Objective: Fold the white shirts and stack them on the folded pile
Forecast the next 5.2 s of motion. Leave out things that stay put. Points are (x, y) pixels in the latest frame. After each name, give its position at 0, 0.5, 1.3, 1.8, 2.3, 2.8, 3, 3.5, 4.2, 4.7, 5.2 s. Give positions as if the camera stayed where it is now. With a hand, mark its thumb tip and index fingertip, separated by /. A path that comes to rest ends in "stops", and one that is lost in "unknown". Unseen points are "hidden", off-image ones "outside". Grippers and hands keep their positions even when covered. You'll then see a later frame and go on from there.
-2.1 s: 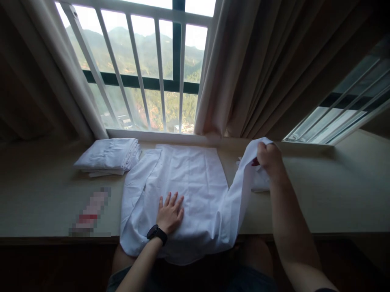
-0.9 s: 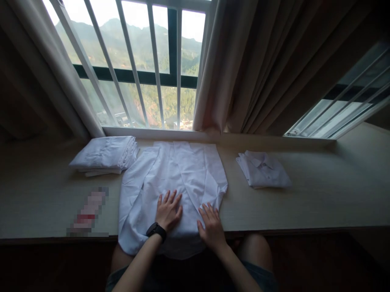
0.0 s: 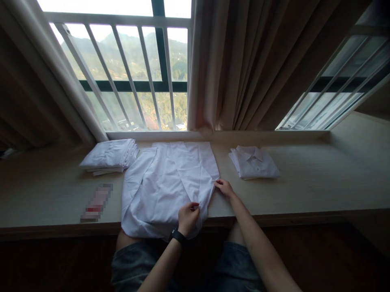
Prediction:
left hand: (198, 208)/(199, 205) (198, 201)/(195, 193) (177, 149)/(174, 144) (172, 149)/(171, 144) (171, 145)/(169, 142) (192, 183)/(193, 182) (194, 218)/(196, 214) (190, 212)/(196, 201) (191, 215)/(196, 208) (192, 220)/(198, 217) (169, 209)/(172, 198)
right hand: (214, 183)/(214, 184) (215, 182)/(216, 184) (216, 181)/(215, 182) (217, 179)/(216, 182) (216, 180)/(217, 180) (217, 180)/(220, 180) (218, 183)/(219, 189) (210, 216)/(211, 215) (218, 212)/(217, 216) (218, 188)/(217, 187) (200, 198)/(198, 188)

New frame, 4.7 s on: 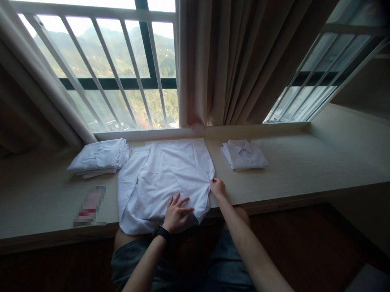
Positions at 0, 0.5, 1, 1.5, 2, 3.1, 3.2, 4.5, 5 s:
left hand: (189, 213)/(194, 210) (166, 205)/(168, 195) (123, 200)/(121, 196) (102, 195)/(110, 196) (145, 199)/(145, 187) (139, 235)/(143, 222) (138, 238)/(144, 225) (148, 191)/(146, 190) (137, 194)/(137, 195)
right hand: (212, 181)/(211, 181) (195, 192)/(193, 183) (195, 194)/(192, 186) (196, 195)/(193, 186) (151, 174)/(141, 180) (190, 161)/(189, 159) (191, 162)/(191, 160) (182, 135)/(181, 135) (176, 137)/(177, 136)

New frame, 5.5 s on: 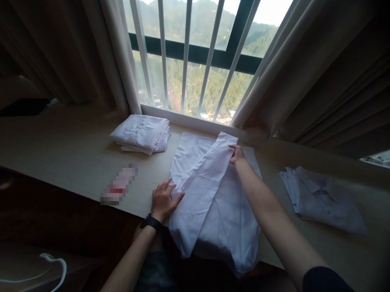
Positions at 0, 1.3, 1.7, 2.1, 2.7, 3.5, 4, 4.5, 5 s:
left hand: (181, 194)/(177, 186) (178, 189)/(176, 183) (180, 189)/(175, 183) (180, 188)/(175, 182) (180, 190)/(174, 182) (180, 192)/(177, 181) (204, 200)/(208, 189) (208, 191)/(210, 179) (200, 202)/(201, 188)

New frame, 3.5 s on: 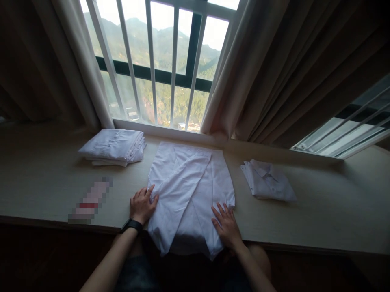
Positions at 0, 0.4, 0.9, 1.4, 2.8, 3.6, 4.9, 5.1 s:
white long-sleeved shirt: (191, 196) (191, 199) (191, 198) (191, 199) (190, 199) (180, 199) stops
left hand: (156, 196)/(154, 187) (178, 198)/(182, 189) (183, 191)/(184, 181) (174, 201)/(175, 188) (223, 240)/(222, 241) (194, 235)/(195, 220) (193, 238)/(188, 229) unknown
right hand: (214, 221)/(211, 208) (214, 220)/(211, 208) (216, 218)/(217, 205) (222, 215)/(221, 204) unknown

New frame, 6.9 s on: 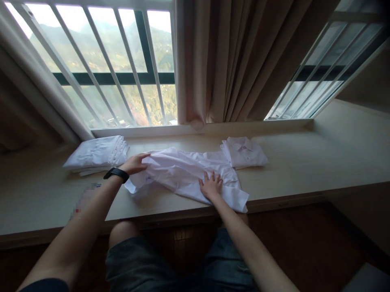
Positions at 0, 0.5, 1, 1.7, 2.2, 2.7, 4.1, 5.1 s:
white long-sleeved shirt: (186, 174) (178, 180) (177, 180) (181, 180) (181, 184) (183, 182) (179, 182) (182, 182)
pile of folded white collared shirts: (244, 152) (244, 152) (244, 152) (256, 150) stops
left hand: (146, 165)/(146, 158) (127, 203)/(131, 195) (170, 194)/(173, 185) (172, 193)/(174, 182) (164, 188)/(161, 187) (138, 194)/(134, 200) (168, 196)/(168, 185) (133, 171)/(132, 168)
right hand: (200, 180)/(206, 172) (211, 190)/(208, 181) (225, 167)/(222, 159) (235, 155)/(235, 150) (239, 196)/(240, 194) (242, 185)/(244, 185) (185, 165)/(187, 162) (167, 157)/(167, 154)

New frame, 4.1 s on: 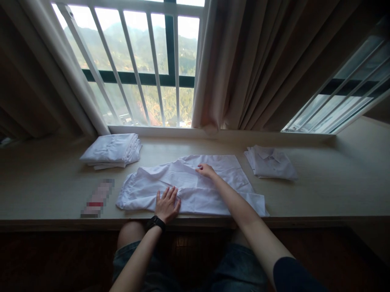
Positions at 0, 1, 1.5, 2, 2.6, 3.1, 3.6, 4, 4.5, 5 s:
white long-sleeved shirt: (190, 187) (193, 187) (191, 187) (187, 188) (185, 188) (184, 185) (182, 191) (184, 192) (188, 192) (189, 193)
left hand: (179, 200)/(179, 189) (145, 170)/(144, 167) (168, 174)/(169, 168) (165, 173)/(159, 167) (201, 176)/(203, 173) (220, 187)/(222, 179) (217, 186)/(217, 182) (208, 183)/(208, 181) (181, 177)/(185, 176) (169, 180)/(174, 172)
right hand: (198, 170)/(199, 167) (179, 159)/(179, 156) (174, 174)/(172, 169) (200, 166)/(199, 161) (225, 160)/(223, 155) (235, 152)/(232, 153) (250, 183)/(244, 181) (247, 190)/(244, 185) (250, 191)/(247, 188) (250, 192)/(247, 191)

